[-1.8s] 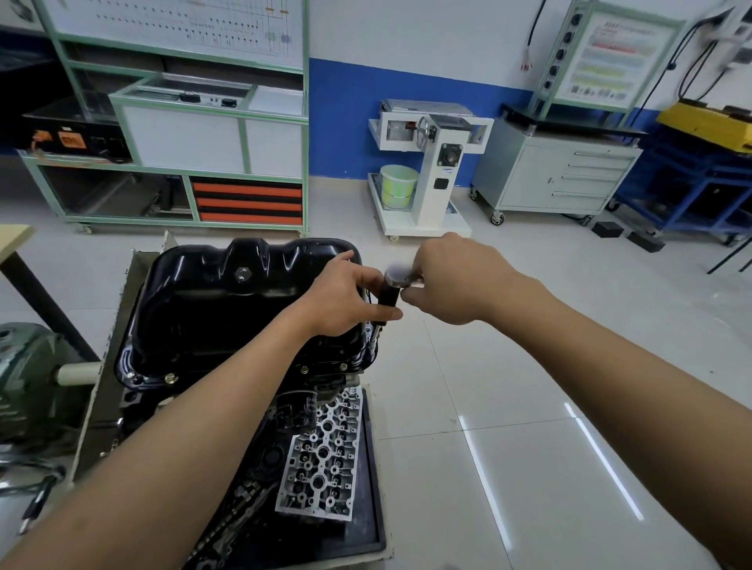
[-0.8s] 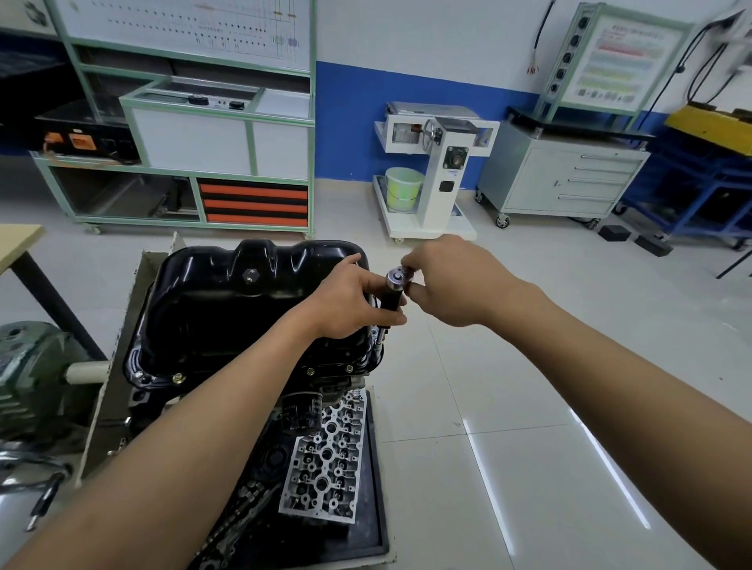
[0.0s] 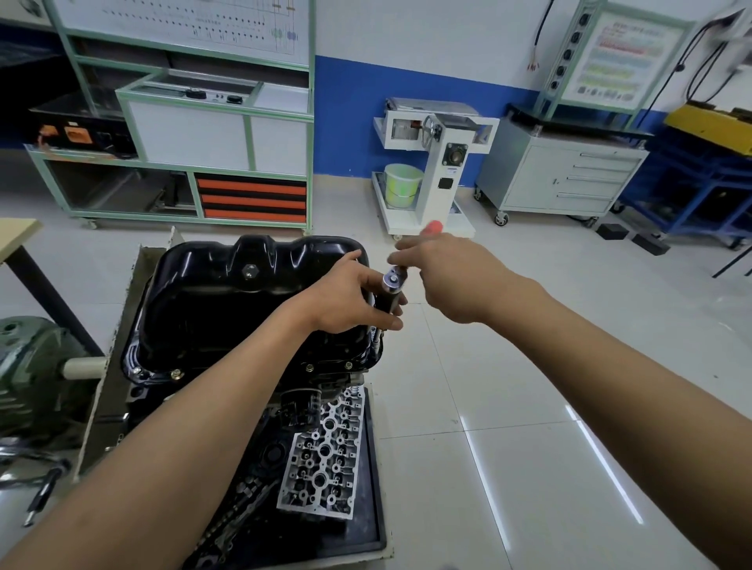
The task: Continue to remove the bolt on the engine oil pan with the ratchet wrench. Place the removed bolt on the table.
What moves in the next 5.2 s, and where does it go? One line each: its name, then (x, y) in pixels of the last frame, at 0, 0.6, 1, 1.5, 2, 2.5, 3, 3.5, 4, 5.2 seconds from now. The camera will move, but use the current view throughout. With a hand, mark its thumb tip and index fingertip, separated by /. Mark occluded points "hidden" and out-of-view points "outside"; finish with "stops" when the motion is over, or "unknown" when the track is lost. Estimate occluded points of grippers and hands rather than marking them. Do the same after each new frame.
red-handled ratchet wrench with socket extension: (392, 280) (400, 277) (415, 283) (414, 286) (424, 289) (437, 261) (385, 207) outside outside outside
small silver bolt: hidden hidden hidden hidden hidden hidden (291, 341) outside hidden hidden
left hand: (403, 322)/(400, 309) (410, 308)/(400, 306) (408, 319)/(405, 304) (378, 361)/(373, 344) (378, 355)/(375, 341) (379, 349)/(382, 353) (296, 344)/(299, 343) outside outside outside
right hand: (435, 275)/(393, 264) (384, 298)/(429, 311) (443, 277)/(438, 270) (383, 296)/(428, 293) (411, 307)/(410, 298) (430, 273)/(435, 270) (361, 226)/(366, 225) outside outside outside

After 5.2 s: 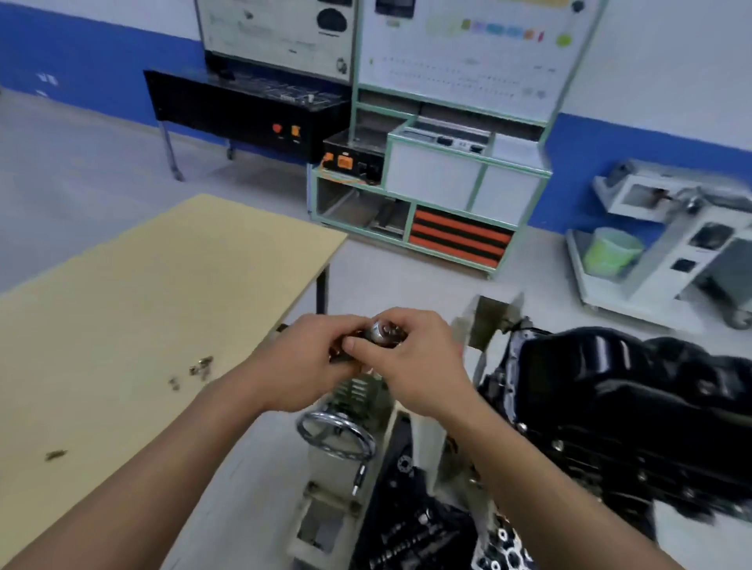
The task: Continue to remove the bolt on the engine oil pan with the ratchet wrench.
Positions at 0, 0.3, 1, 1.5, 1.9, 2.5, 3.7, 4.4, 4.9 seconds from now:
red-handled ratchet wrench with socket extension: (381, 334) (632, 400) (710, 386) (603, 368) (592, 386) (612, 376) (612, 369) (619, 375) (610, 397)
left hand: (365, 360)/(389, 339) (599, 434)/(626, 428) (674, 405)/(689, 401) (600, 390)/(591, 381) (600, 394)/(564, 394) (674, 376)/(628, 420) (659, 387)/(613, 415) (612, 339)/(599, 383) (652, 380)/(626, 432)
right hand: (346, 342)/(362, 348) (595, 410)/(608, 412) outside (652, 398)/(638, 400) (616, 434)/(637, 464) (644, 327)/(628, 351) (620, 354)/(617, 351) (616, 449)/(657, 465) (643, 366)/(611, 353)

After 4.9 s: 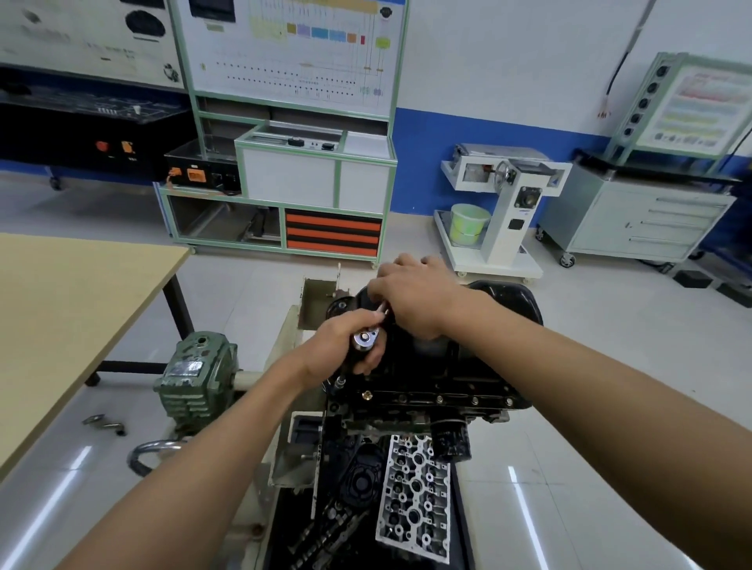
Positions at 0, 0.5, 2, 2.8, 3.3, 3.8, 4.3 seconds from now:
red-handled ratchet wrench with socket extension: (365, 337) (349, 321) (354, 322) (359, 315) (363, 322) (357, 311) (358, 324)
left hand: (382, 313)/(368, 363) (342, 275)/(354, 337) (360, 288)/(360, 331) (359, 275)/(357, 338) (375, 301)/(365, 347) (357, 281)/(353, 339) (365, 286)/(369, 344)
right hand: (394, 304)/(375, 299) (369, 362)/(416, 366) (345, 382)/(399, 412) (373, 340)/(416, 341) (388, 317)/(391, 319) (376, 309)/(378, 309) (365, 343)/(380, 343)

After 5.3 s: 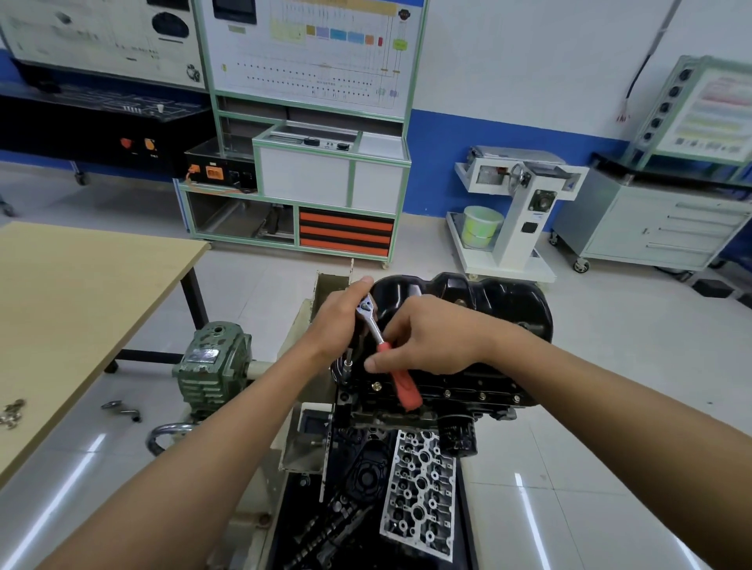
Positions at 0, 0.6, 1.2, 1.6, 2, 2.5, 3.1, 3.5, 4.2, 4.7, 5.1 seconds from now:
red-handled ratchet wrench with socket extension: (368, 309) (372, 303) (363, 303) (382, 294) (371, 301) (377, 314) (370, 299) (370, 309) (371, 293) (369, 307) (374, 295)
left hand: (371, 278)/(369, 321) (376, 276)/(374, 332) (362, 269)/(364, 314) (387, 286)/(374, 336) (369, 265)/(377, 319) (384, 292)/(377, 331) (366, 269)/(376, 323) (373, 279)/(380, 316) (361, 266)/(382, 318) (369, 275)/(375, 323) (391, 295)/(375, 339)
right hand: (365, 362)/(400, 371) (406, 299)/(384, 282) (366, 346)/(398, 359) (404, 296)/(376, 278) (377, 322)/(401, 332) (399, 321)/(408, 327) (382, 308)/(397, 316) (356, 342)/(395, 354) (398, 308)/(393, 300) (379, 343)/(405, 348) (388, 291)/(365, 287)

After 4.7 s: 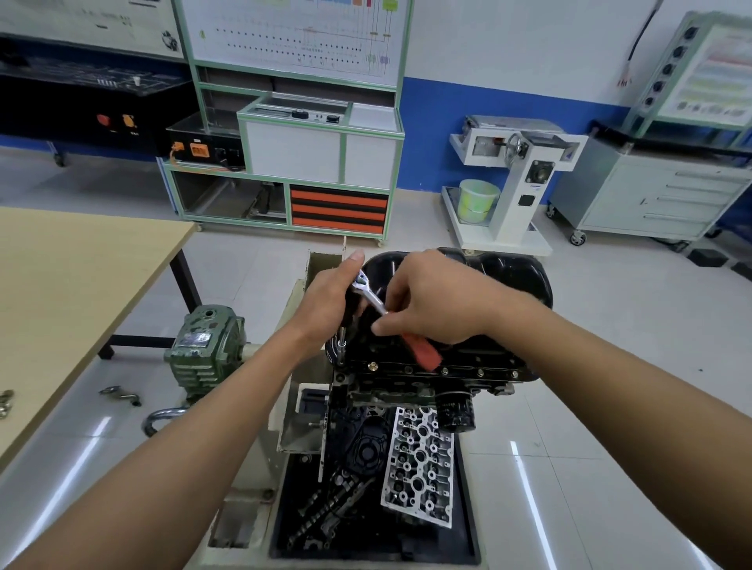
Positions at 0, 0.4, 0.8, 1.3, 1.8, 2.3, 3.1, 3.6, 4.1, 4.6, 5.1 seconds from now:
red-handled ratchet wrench with socket extension: (362, 286) (366, 273) (364, 283) (374, 286) (369, 283) (372, 307) (366, 291) (374, 273) (366, 288) (355, 276) (359, 283)
left hand: (361, 252)/(369, 302) (385, 272)/(369, 319) (360, 245)/(367, 290) (388, 286)/(377, 331) (366, 250)/(370, 300) (388, 291)/(382, 327) (371, 265)/(368, 313) (371, 262)/(365, 306) (370, 264)/(368, 306) (350, 252)/(358, 305) (352, 254)/(360, 313)
right hand: (373, 323)/(401, 328) (381, 269)/(357, 265) (356, 317)/(396, 330) (396, 269)/(367, 269) (368, 293)/(399, 306) (385, 286)/(355, 291) (377, 288)/(379, 286) (378, 273)/(376, 273) (370, 293)/(374, 298) (372, 274)/(365, 276) (364, 295)/(389, 297)

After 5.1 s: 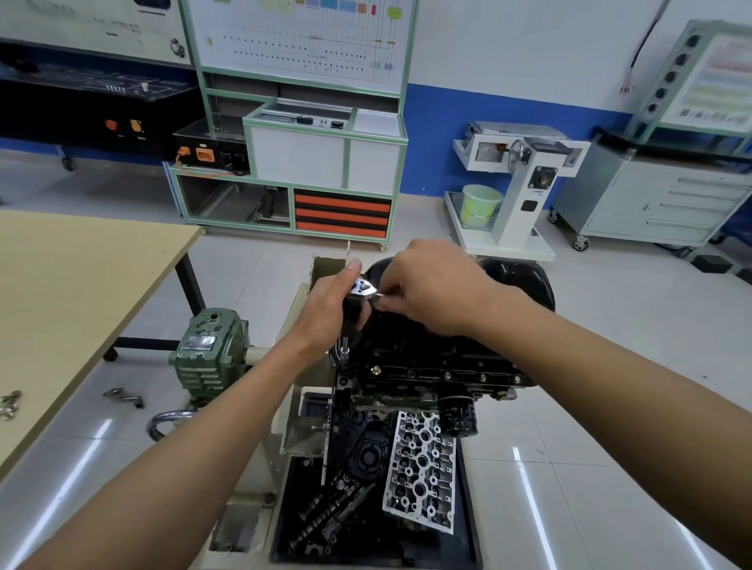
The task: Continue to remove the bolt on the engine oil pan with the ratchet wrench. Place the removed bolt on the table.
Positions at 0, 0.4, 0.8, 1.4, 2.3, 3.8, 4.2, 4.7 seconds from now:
red-handled ratchet wrench with socket extension: (363, 288) (357, 292) (357, 288) (368, 300) (389, 299) (49, 310) (36, 317) (82, 326)
small silver bolt: hidden hidden hidden hidden (342, 360) hidden outside outside
left hand: (357, 259)/(364, 317) (362, 263)/(368, 319) (343, 252)/(366, 303) (370, 260)/(377, 329) (341, 366)/(349, 350) outside outside outside
right hand: (368, 299)/(392, 302) (378, 270)/(352, 268) (374, 306)/(395, 312) (409, 276)/(382, 280) (402, 317)/(385, 306) (17, 316)/(8, 315) (14, 322)/outside (53, 332)/(59, 330)

